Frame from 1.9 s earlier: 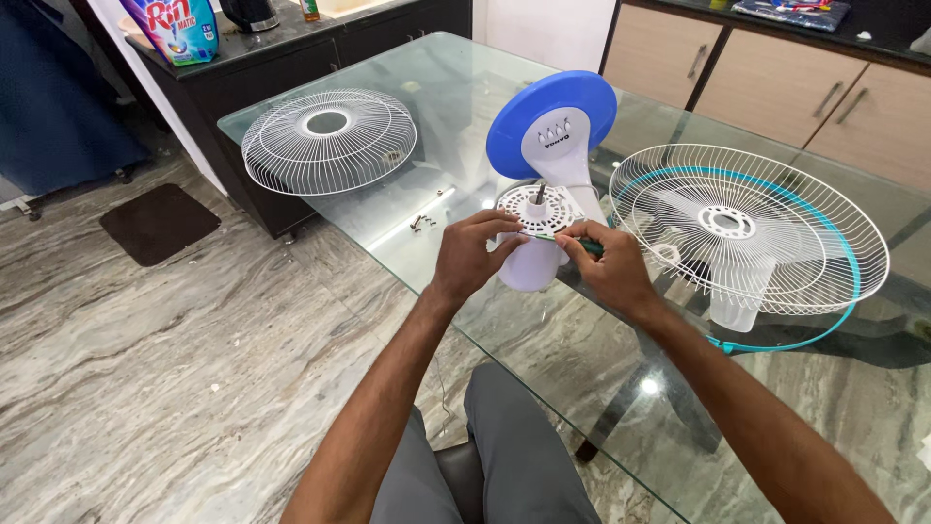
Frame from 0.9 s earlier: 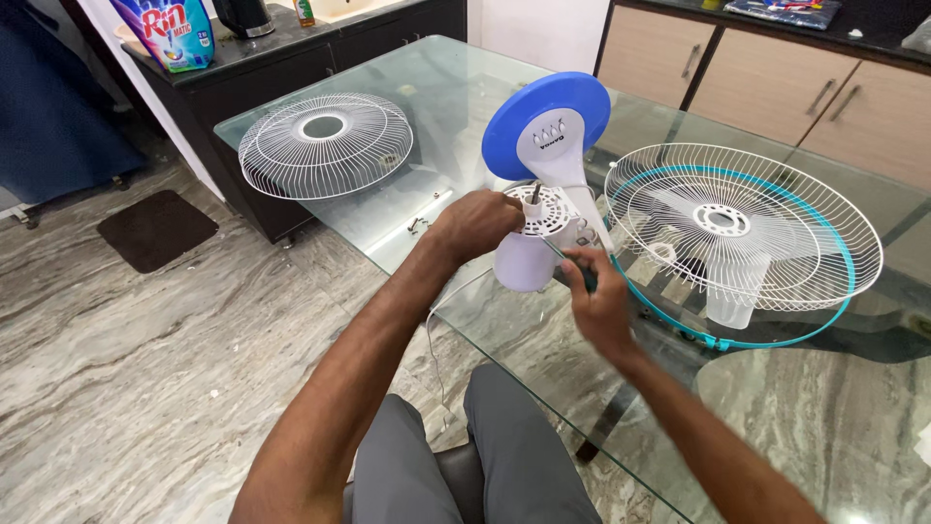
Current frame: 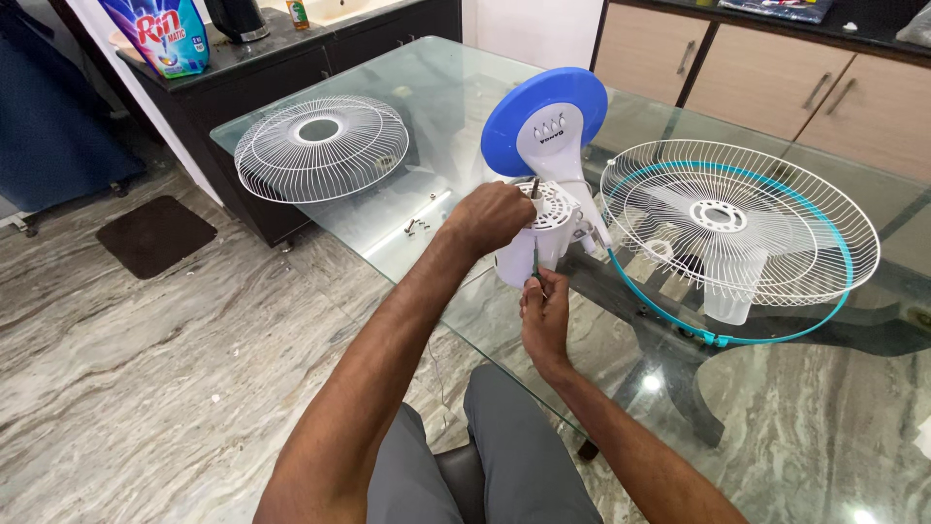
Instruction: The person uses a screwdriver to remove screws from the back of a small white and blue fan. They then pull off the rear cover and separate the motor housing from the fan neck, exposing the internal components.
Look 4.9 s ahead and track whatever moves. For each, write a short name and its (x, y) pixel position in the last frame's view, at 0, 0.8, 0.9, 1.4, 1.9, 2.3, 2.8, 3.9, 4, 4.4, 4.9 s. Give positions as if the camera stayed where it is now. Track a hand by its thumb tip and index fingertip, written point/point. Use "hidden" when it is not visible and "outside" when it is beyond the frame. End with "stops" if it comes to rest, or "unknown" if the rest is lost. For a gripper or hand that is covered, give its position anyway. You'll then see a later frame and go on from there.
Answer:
white and blue fan body: (560, 172) (555, 170) (554, 171) (553, 174) (556, 169) (554, 169) (555, 163) (537, 162) stops
green-handled screwdriver: (538, 271) (545, 265) (546, 266) (550, 264) (571, 274) (590, 231) (600, 222) (626, 201) stops
white perforated round motor cover: (537, 207) (533, 204) (533, 204) (533, 204) (532, 204) (528, 203) (537, 200) (564, 200) stops
left hand: (510, 218)/(510, 225) (507, 222)/(510, 225) (508, 221)/(511, 225) (512, 220)/(508, 225) (515, 233)/(495, 189) (527, 267)/(497, 201) (545, 264)/(491, 197) (567, 264)/(513, 219) (565, 261)/(517, 215) (504, 218)/(472, 204) (556, 267)/(515, 213)
right hand: (531, 281)/(532, 274) (538, 267)/(542, 262) (539, 273)/(543, 265) (542, 263)/(550, 259) (552, 268)/(567, 278) (539, 230)/(572, 237) (551, 221)/(583, 227) (603, 205)/(605, 209) stops

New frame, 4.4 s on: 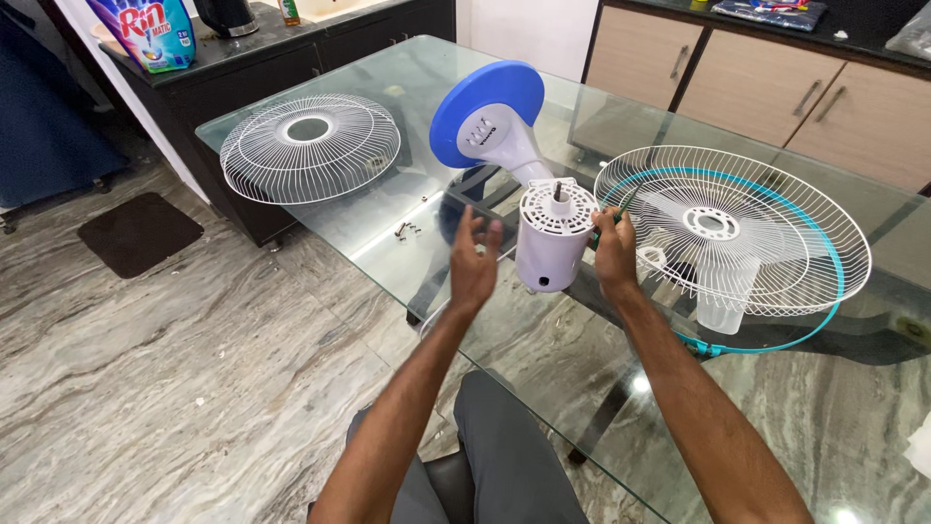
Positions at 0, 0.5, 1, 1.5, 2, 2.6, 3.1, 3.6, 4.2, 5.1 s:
white and blue fan body: (528, 169) (527, 168) (520, 172) (511, 177) (508, 179) stops
green-handled screwdriver: (623, 208) (619, 204) (626, 200) (625, 197) (624, 198) (635, 190) (584, 208) (582, 218) (593, 224) (577, 222)
left hand: (497, 225)/(465, 209) (549, 275)/(509, 219) (550, 279)/(514, 225) (551, 284)/(519, 233) (548, 282)/(526, 243) (539, 265)/(516, 226) (548, 255)/(506, 207) (562, 262)/(516, 202) (555, 252)/(553, 222) (558, 250)/(556, 226)
right hand: (598, 214)/(601, 219) (597, 211)/(598, 215) (606, 207)/(602, 212) (606, 195)/(601, 201) (606, 189)/(596, 202) (641, 193)/(626, 220) (572, 212)/(578, 205) (573, 229)/(580, 216) (596, 231)/(604, 219) (585, 218)/(598, 217)

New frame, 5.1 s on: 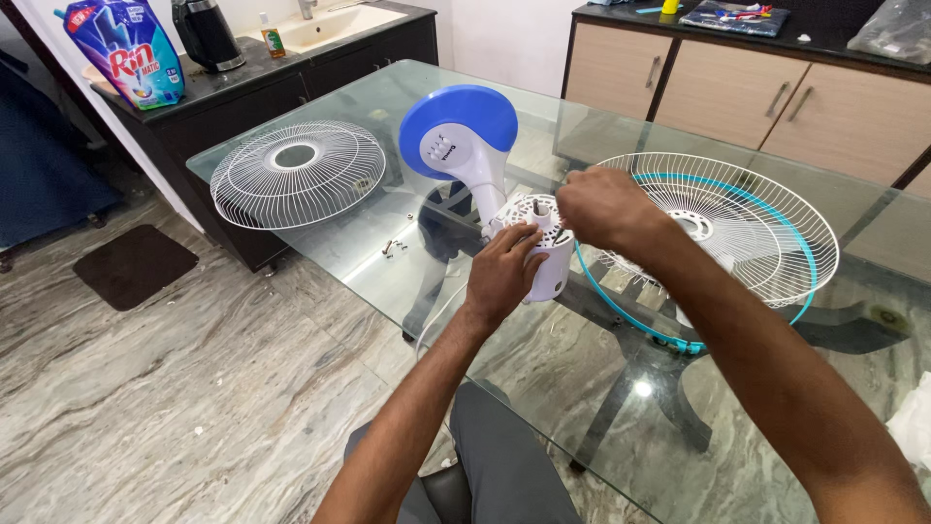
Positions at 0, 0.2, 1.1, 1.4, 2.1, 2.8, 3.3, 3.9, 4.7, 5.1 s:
green-handled screwdriver: (561, 229) (579, 228) (562, 235) (575, 225) (587, 240) (590, 242) (589, 238) (568, 232) (581, 242) (600, 231)
left hand: (545, 257)/(541, 233) (546, 256)/(540, 233) (544, 253)/(540, 231) (541, 253)/(537, 231) (538, 255)/(538, 234) (537, 253)/(532, 228) (541, 252)/(529, 233) (542, 251)/(532, 233) (539, 243)/(528, 221) (539, 240)/(529, 212)
right hand: (569, 224)/(581, 222) (583, 236)/(591, 227) (581, 227)/(583, 222) (575, 232)/(581, 225) (576, 245)/(582, 243) (578, 243)/(581, 240) (579, 238)/(585, 237) (572, 233)/(578, 226) (571, 242)/(573, 240) (589, 229)/(593, 229)

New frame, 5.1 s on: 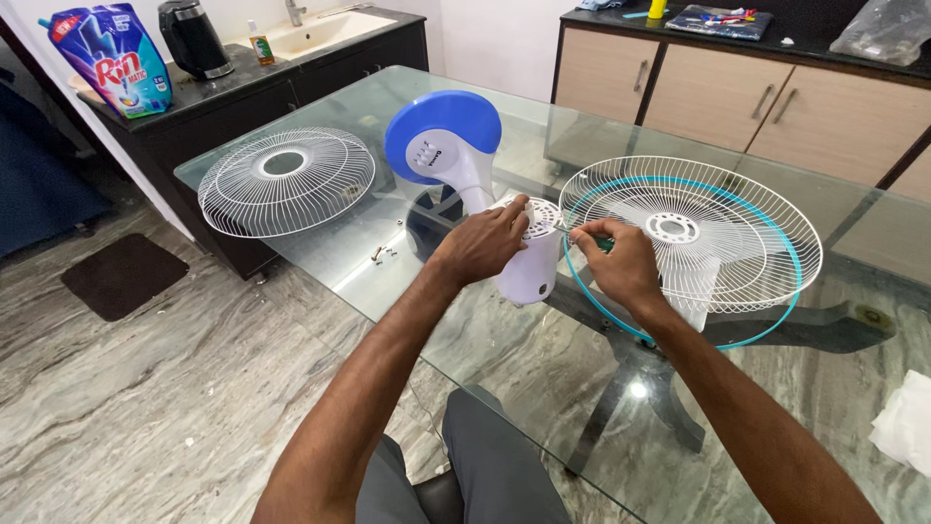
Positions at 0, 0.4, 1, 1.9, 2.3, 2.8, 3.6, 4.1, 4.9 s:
green-handled screwdriver: (585, 237) (594, 221) (595, 216) (596, 221) (595, 219) (584, 219) (504, 255) (483, 246) (610, 241)
white perforated round motor cover: (534, 218) (521, 222) (517, 225) (517, 225) (516, 219) (500, 216) (420, 243) (419, 256) (554, 230)
left hand: (525, 247)/(515, 220) (523, 259)/(478, 194) (522, 260)/(475, 208) (536, 264)/(487, 210) (533, 257)/(484, 207) (519, 252)/(465, 204) (448, 268)/(394, 241) (453, 282)/(385, 240) (526, 284)/(470, 203)
right hand: (574, 236)/(578, 236) (566, 226)/(587, 252) (556, 228)/(568, 233) (562, 233)/(578, 241) (560, 228)/(576, 235) (549, 222)/(563, 221) (470, 266)/(481, 247) (453, 260)/(471, 262) (579, 244)/(593, 248)

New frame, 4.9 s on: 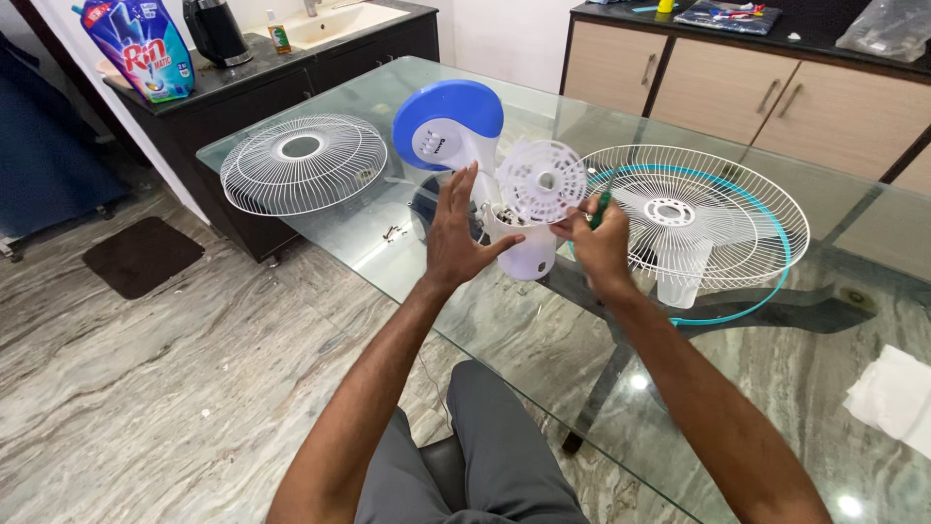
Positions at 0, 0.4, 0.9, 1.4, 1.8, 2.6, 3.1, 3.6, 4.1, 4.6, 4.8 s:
white and blue fan body: (487, 189) (481, 180) (481, 181) (486, 173) (487, 173) (485, 177) (479, 171) (474, 172) (470, 166) stops
green-handled screwdriver: (601, 205) (642, 195) (675, 197) (688, 206) (687, 207) (637, 195) (565, 180) (554, 182) (553, 171) (535, 165) (535, 167)
white perforated round motor cover: (543, 180) (587, 174) (616, 189) (629, 205) (626, 218) (618, 211) stops
left hand: (521, 242)/(470, 164) (531, 245)/(480, 182) (533, 244)/(495, 197) (542, 227)/(508, 194) (545, 223)/(508, 189) (530, 231)/(478, 186) (524, 234)/(469, 187) (529, 243)/(471, 193) (540, 246)/(470, 200) (540, 249)/(475, 204) (538, 252)/(478, 204)
right hand: (572, 209)/(584, 211) (612, 200)/(626, 202) (648, 209)/(658, 206) (658, 224)/(671, 217) (659, 227)/(665, 224) (609, 195)/(630, 218) (555, 174)/(557, 195) (534, 173)/(550, 196) (518, 187)/(538, 185) (505, 192)/(531, 187) (505, 193)/(532, 188)

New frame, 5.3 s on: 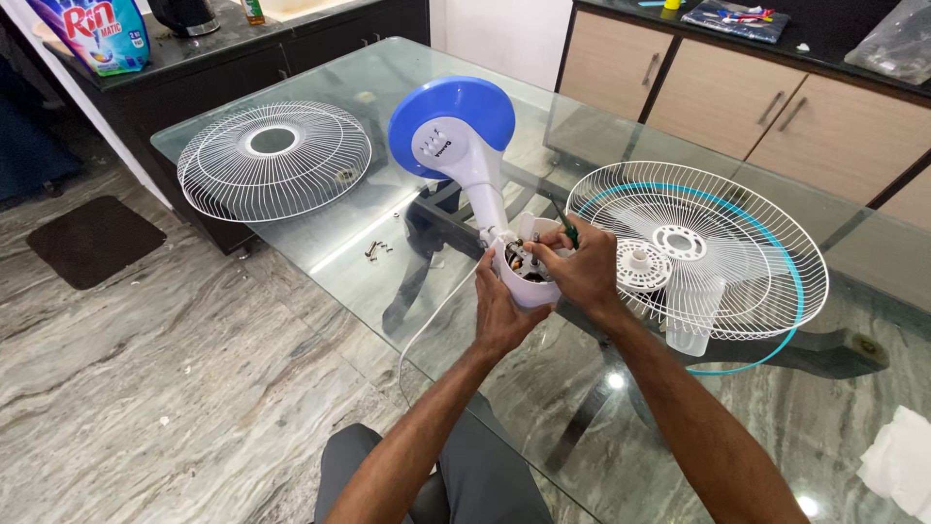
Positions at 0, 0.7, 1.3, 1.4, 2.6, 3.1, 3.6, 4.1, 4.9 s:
white and blue fan body: (484, 199) (492, 195) (491, 190) (490, 190) (500, 196) (507, 196) (504, 204) (503, 210) (501, 214)
green-handled screwdriver: (567, 226) (591, 210) (569, 196) (559, 194) (605, 246) (625, 257) (609, 255) (614, 258) (599, 259)
left hand: (553, 308)/(489, 248) (552, 297)/(490, 240) (544, 293)/(495, 229) (544, 293)/(494, 229) (488, 240)/(485, 227) (503, 262)/(500, 237) (504, 271)/(499, 242) (464, 217)/(422, 184) (444, 171)/(400, 116)
right hand: (528, 245)/(552, 242) (548, 214)/(561, 218) (529, 225)/(563, 212) (522, 224)/(555, 211) (566, 249)/(587, 254) (583, 254)/(597, 257) (572, 254)/(592, 265) (577, 258)/(601, 272) (546, 272)/(572, 259)

